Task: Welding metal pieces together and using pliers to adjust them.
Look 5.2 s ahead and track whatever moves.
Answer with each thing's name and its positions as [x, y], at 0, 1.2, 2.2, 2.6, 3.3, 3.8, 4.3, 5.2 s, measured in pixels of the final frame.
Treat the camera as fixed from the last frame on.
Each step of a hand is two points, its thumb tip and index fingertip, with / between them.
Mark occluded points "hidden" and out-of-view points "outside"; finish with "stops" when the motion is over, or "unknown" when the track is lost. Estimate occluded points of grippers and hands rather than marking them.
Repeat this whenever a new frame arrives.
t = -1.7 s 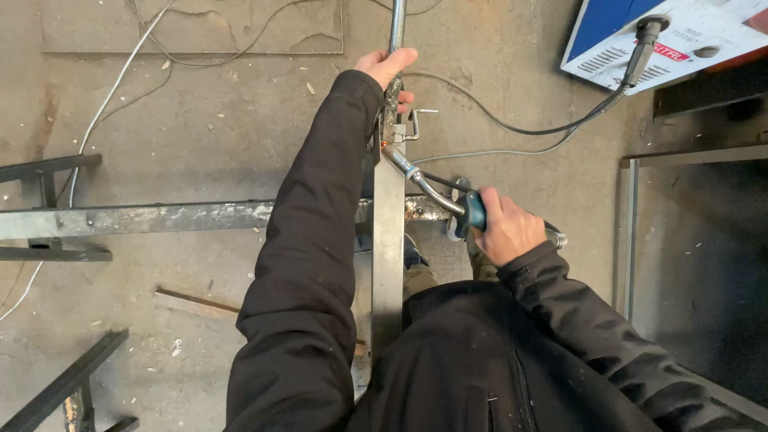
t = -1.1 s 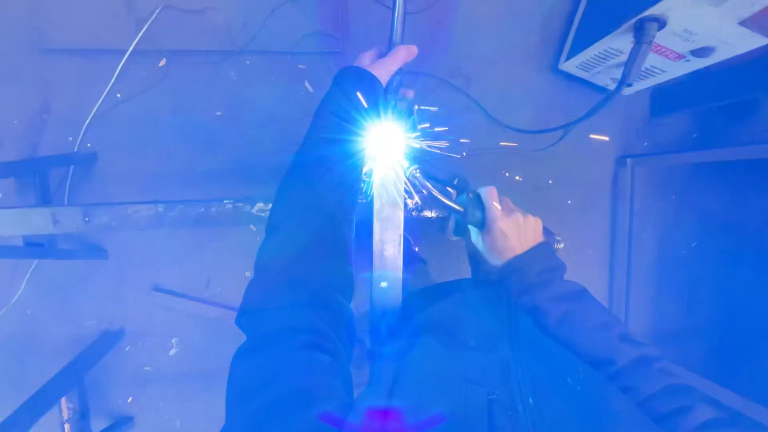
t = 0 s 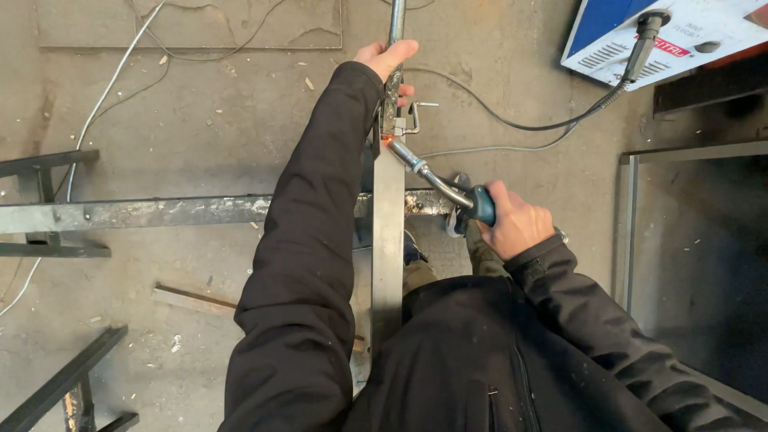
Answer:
MIG welding torch: [462, 199] [457, 201] [461, 198] [463, 204] [512, 198] [510, 202] [479, 226] [496, 197]
metal ground clamp: [394, 65] [394, 63] [392, 54] [389, 61] [369, 79] [361, 119] [347, 177] [387, 194]
small metal crank piece with hex nut: [410, 124] [411, 122] [409, 113] [406, 118] [386, 138] [380, 180] [368, 237] [427, 254]
left hand: [409, 45]/[405, 53] [412, 42]/[406, 50] [410, 31]/[405, 39] [405, 36]/[399, 46] [385, 62]/[382, 70] [391, 78]/[364, 107] [364, 152]/[345, 132] [392, 166]/[377, 152]
right hand: [485, 219]/[493, 189] [479, 222]/[486, 191] [480, 222]/[489, 186] [481, 225]/[492, 194] [503, 220]/[532, 201] [510, 232]/[524, 200] [495, 252]/[492, 219] [523, 190]/[533, 217]

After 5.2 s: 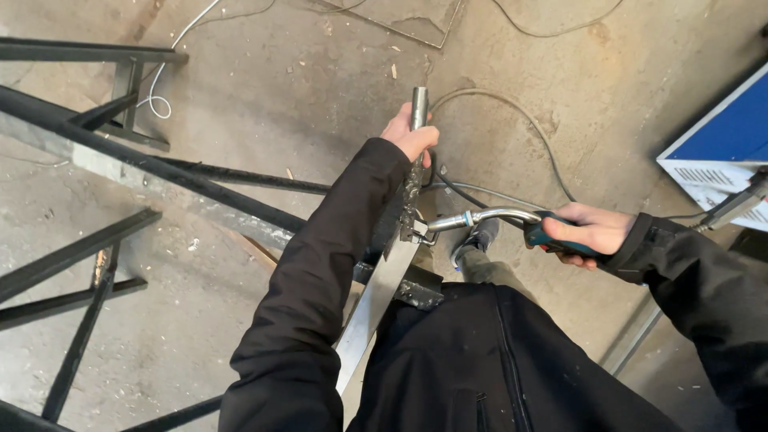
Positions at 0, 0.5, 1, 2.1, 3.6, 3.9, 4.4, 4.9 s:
MIG welding torch: [516, 216] [522, 220] [523, 221] [523, 217] [523, 201] [523, 200] [524, 199] [549, 202]
metal ground clamp: [415, 162] [430, 161] [431, 161] [433, 161] [432, 157] [433, 154] [434, 147] [428, 156]
small metal crank piece with hex nut: [424, 235] [434, 231] [436, 230] [437, 229] stops
left hand: [431, 136]/[428, 115] [448, 126]/[444, 115] [448, 126]/[444, 113] [452, 125]/[447, 116] [451, 123]/[444, 114] [460, 129]/[451, 111] [463, 119]/[449, 99] [442, 124]/[437, 110]
right hand: [545, 223]/[543, 253] [543, 231]/[559, 257] [546, 236]/[565, 258] [545, 232]/[561, 254] [541, 216]/[563, 231] [539, 215]/[558, 230] [543, 211]/[560, 230] [584, 227]/[582, 240]

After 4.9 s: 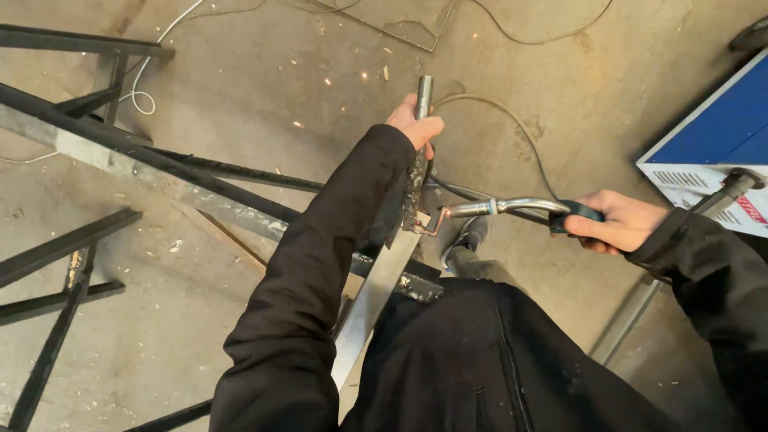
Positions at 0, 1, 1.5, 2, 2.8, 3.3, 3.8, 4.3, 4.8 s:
metal ground clamp: [419, 156] [477, 163] [486, 176] [466, 181] [449, 179] [470, 180] [476, 179] [474, 177] [452, 202]
small metal crank piece with hex nut: [430, 226] [408, 243] [411, 240] [409, 241] [400, 242] [402, 242] [403, 240] [397, 242] [397, 242]
left hand: [434, 124]/[429, 113] [401, 157]/[400, 135] [423, 125]/[406, 138] [421, 125]/[413, 138] [421, 112]/[415, 126] [434, 115]/[423, 129] [435, 106]/[417, 103] [425, 119]/[412, 128] [430, 128]/[417, 133]
right hand: [568, 227]/[565, 241] [566, 219]/[568, 230] [555, 222]/[542, 227] [560, 227]/[552, 237] [554, 231]/[560, 247] [555, 227]/[548, 234] [557, 227]/[546, 231] stops

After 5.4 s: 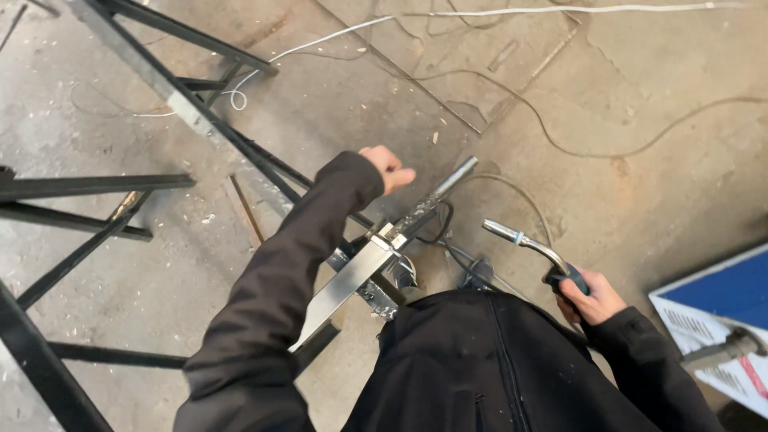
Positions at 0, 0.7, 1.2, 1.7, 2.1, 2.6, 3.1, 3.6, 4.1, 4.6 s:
MIG welding torch: [551, 256] [575, 222] [559, 211] [595, 234] [581, 245] [584, 239] [536, 243] [518, 249] [537, 232] [531, 241]
small metal crank piece with hex nut: [391, 242] [422, 233] [395, 300] [400, 257] [410, 245] [420, 233] [424, 237] [431, 229] [434, 228] [431, 223]
left hand: [412, 173]/[394, 185] [399, 210]/[390, 211] [372, 279]/[369, 285] [410, 225]/[406, 224] [415, 212]/[411, 213] [393, 218]/[394, 214] [395, 206]/[400, 203] [412, 196]/[414, 190] [422, 191]/[424, 188] [428, 188]/[431, 187]
right hand: [556, 279]/[558, 295] [594, 244]/[600, 264] [592, 234]/[573, 237] [613, 261]/[590, 261] [597, 277]/[575, 269] [602, 269]/[587, 265] [557, 268]/[566, 274] [533, 268]/[538, 280] [558, 245]/[545, 264] [549, 258]/[539, 272]

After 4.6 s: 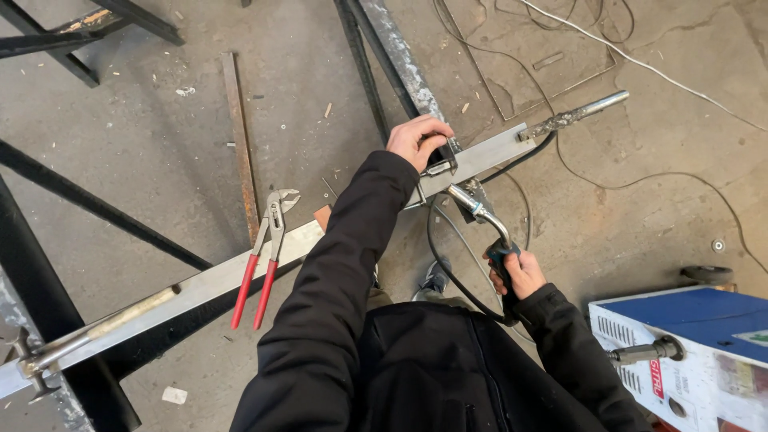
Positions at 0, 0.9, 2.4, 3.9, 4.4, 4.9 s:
MIG welding torch: [499, 232] [501, 227] [501, 236] [484, 238] [470, 245] [467, 247]
left hand: [448, 137]/[453, 136] [410, 152]/[408, 148] [441, 215]/[430, 213] [444, 213]/[429, 207] [437, 215]/[428, 193] [434, 211]/[428, 198]
right hand: [512, 249]/[491, 263] [509, 241]/[491, 254] [511, 253]/[484, 266] [473, 257]/[473, 272] [452, 260]/[463, 274] [449, 263]/[456, 277]

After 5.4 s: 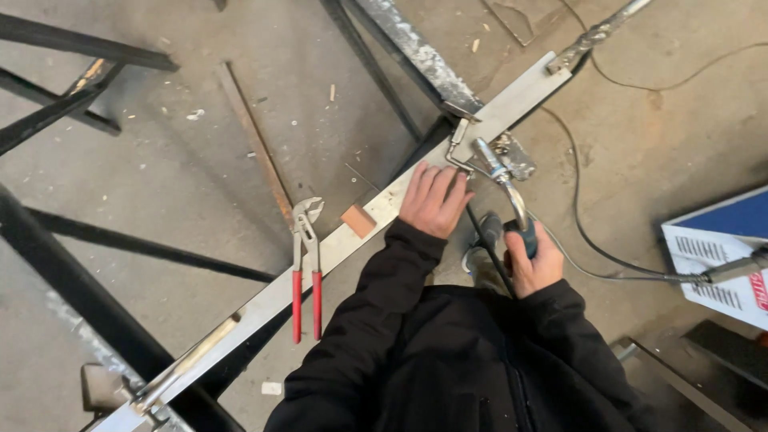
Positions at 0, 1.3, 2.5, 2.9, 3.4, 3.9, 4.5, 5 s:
MIG welding torch: [517, 206] [514, 209] [501, 209] [497, 206] [495, 203] [491, 200] [471, 202] [459, 200]
small metal crank piece with hex nut: [457, 137] [443, 143] [437, 143] [440, 141] stops
red-handled pliers: [307, 264] [345, 235] [364, 190] [367, 187] [369, 187] [370, 189] [374, 188] [379, 187]
left hand: [476, 187]/[464, 172] [334, 229]/[364, 240] [376, 217]/[363, 170] [399, 206]/[377, 153] [398, 189]/[384, 149] stops
right hand: [499, 233]/[512, 242] [500, 237]/[505, 248] [491, 235]/[497, 243] [486, 230]/[494, 237] [485, 226]/[492, 237] [482, 224]/[487, 235] [461, 227]/[467, 231] [445, 230]/[455, 226]

